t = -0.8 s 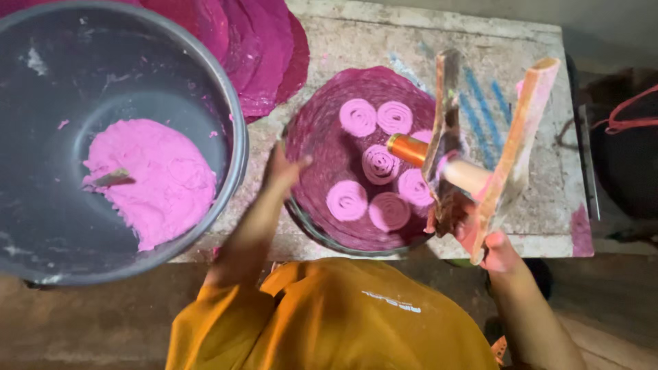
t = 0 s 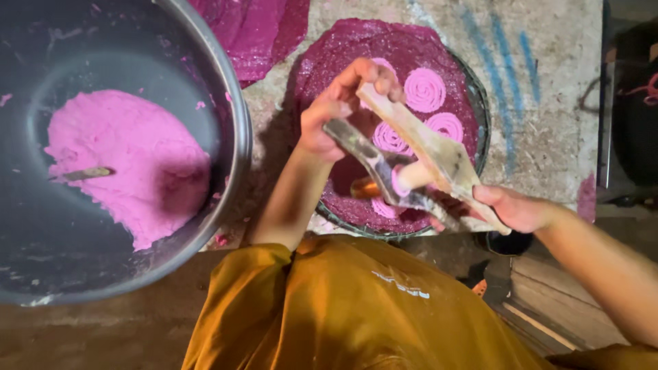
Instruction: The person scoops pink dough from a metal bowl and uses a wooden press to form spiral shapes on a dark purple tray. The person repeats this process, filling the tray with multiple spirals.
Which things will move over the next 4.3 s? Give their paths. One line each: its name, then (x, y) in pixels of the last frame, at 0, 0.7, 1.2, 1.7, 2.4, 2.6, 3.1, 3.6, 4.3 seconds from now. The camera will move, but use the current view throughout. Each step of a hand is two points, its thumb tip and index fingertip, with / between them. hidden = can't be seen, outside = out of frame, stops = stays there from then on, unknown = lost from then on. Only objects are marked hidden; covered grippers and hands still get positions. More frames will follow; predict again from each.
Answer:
wooden dough press with copper nozzle: (413, 170) (379, 151) (380, 147) (385, 138) (379, 142) (397, 151) (458, 168) (512, 150) (498, 164)
left hand: (345, 113)/(367, 90) (281, 69)/(305, 74) (280, 52)/(307, 64) (287, 36)/(316, 46) (277, 32)/(308, 44) (307, 45)/(333, 55) (379, 152)/(392, 138) (390, 121)/(394, 112) (387, 115)/(390, 103)
right hand: (469, 189)/(433, 204) (433, 178)/(415, 203) (435, 173)/(416, 198) (436, 164)/(421, 190) (432, 161)/(416, 191) (455, 167)/(438, 201) (521, 201)/(469, 205) (543, 203)/(488, 179) (509, 209)/(453, 184)

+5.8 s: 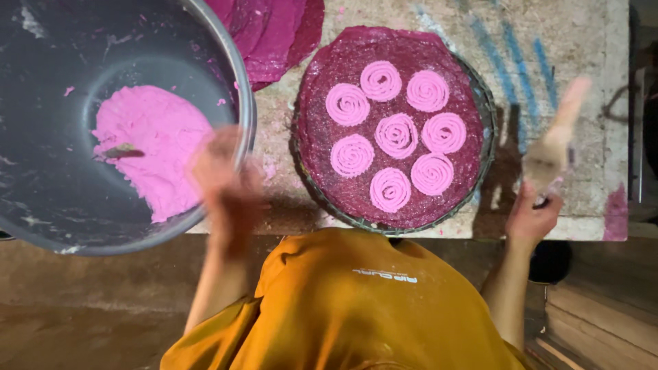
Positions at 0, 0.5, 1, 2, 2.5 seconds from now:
wooden dough press with copper nozzle: (545, 159) (524, 185) (520, 206) stops
dark purple mat with pink dough spirals: (391, 128) (402, 133) (399, 139) (397, 139) (381, 126)
left hand: (246, 159)/(226, 134) (332, 129)/(328, 104) (328, 121)/(327, 96) (273, 97)/(260, 79) (279, 134)/(277, 131)
right hand: (528, 181)/(541, 193) (507, 193)/(543, 192) (483, 133)/(493, 130) (517, 108)/(529, 92) (437, 132)/(445, 126)

